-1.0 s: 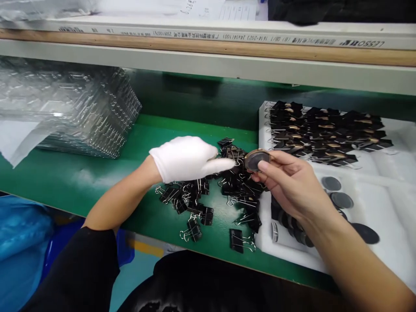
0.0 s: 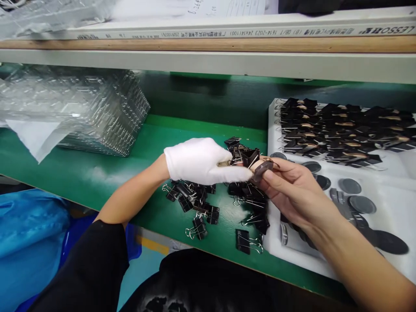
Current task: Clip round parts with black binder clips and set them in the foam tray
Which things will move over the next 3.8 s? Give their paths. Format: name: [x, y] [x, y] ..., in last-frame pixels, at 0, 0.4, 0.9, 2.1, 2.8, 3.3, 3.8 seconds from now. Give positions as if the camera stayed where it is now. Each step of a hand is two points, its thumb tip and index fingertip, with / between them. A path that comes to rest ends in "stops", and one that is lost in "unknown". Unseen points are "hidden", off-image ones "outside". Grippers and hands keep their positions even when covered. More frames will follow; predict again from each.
round copper-rimmed part with dark pads: [263, 169] [263, 164] [286, 150] [318, 138] [277, 171] [292, 172] [295, 177]
black binder clip: [248, 157] [249, 156] [240, 137] [298, 151] hidden hidden [305, 197]
black binder clip: hidden hidden hidden hidden [264, 152] [272, 147] [263, 155]
left hand: [246, 175]/[214, 172] [253, 176]/[217, 171] [233, 153]/[207, 152] [254, 199]/[241, 177] [262, 156]/[254, 141] [250, 173]/[232, 171] [245, 168]/[220, 169]
right hand: [259, 172]/[255, 164] [261, 168]/[253, 167] [282, 150]/[276, 147] [315, 138]/[302, 137] [268, 178]/[266, 170] [281, 176]/[282, 169] [291, 180]/[281, 173]

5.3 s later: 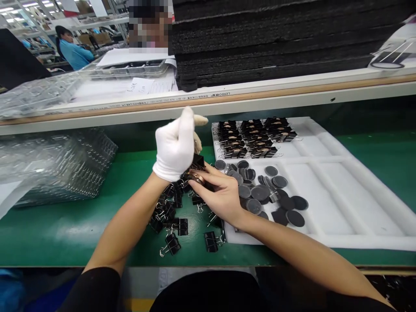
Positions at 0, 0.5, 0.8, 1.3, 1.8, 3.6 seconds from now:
round copper-rimmed part with dark pads: [198, 176] [207, 169] [209, 169] [195, 187] [201, 171] [287, 135]
black binder clip: hidden hidden hidden [201, 185] [210, 174] [295, 135]
black binder clip: [198, 162] [199, 162] [203, 163] [185, 175] [192, 171] [279, 138]
left hand: [193, 108]/[208, 123] [198, 111]/[207, 124] [198, 113]/[205, 133] [143, 141]/[188, 144] [189, 162]/[186, 170] [138, 164]/[142, 170]
right hand: [192, 182]/[188, 173] [197, 171]/[206, 150] [197, 170]/[206, 151] [193, 197]/[184, 176] [196, 182]/[196, 160] [290, 140]/[294, 129]

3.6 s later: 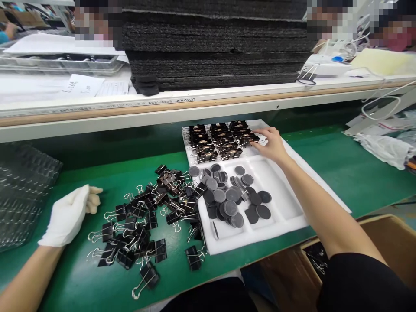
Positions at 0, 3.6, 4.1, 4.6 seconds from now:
left hand: [93, 186]/[101, 192] [108, 184]/[113, 172] [104, 175]/[94, 186] [101, 175]/[92, 191]

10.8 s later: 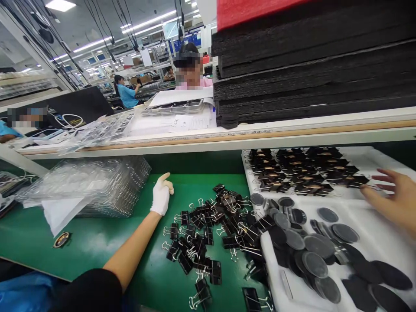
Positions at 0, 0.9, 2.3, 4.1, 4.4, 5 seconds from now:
round copper-rimmed part with dark pads: hidden [349, 179] [354, 179] [359, 181] stops
black binder clip: hidden [362, 180] [365, 180] [370, 182] stops
black binder clip: hidden [339, 180] [343, 180] [351, 184] stops
left hand: [169, 189]/[169, 174] [174, 189]/[178, 177] [174, 188]/[178, 173] [177, 175]/[178, 177] [184, 178]/[173, 187] [179, 173]/[170, 185]

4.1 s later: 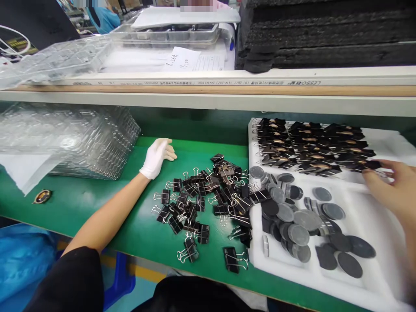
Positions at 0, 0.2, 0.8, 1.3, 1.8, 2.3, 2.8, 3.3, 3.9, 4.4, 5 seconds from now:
black binder clip: [191, 250] [191, 250] [191, 250] [191, 250] [191, 250] [191, 250] [191, 250] [191, 250] [212, 227] [213, 231] [213, 231]
stack of dark round pads: hidden hidden [313, 205] [313, 205] [313, 205] [313, 205] [313, 205] [313, 205] [313, 205] [313, 205] [325, 216]
left hand: [168, 140]/[170, 143] [177, 144]/[164, 153] [172, 137]/[160, 150] [171, 147]/[169, 140] [170, 143]/[165, 135] [167, 137]/[161, 152] [159, 139]/[170, 145] [172, 249]/[172, 209] [207, 227]/[209, 200] [153, 171]/[164, 160] [202, 157]/[212, 157]
right hand: [363, 171]/[376, 163] [361, 170]/[371, 163] [364, 171]/[370, 162] [365, 170]/[372, 161] [365, 170]/[372, 160] [366, 170]/[374, 160] [366, 170]/[373, 159] [365, 168]/[374, 158] [366, 168]/[375, 156] [401, 168]/[413, 157] [315, 233]/[309, 214]

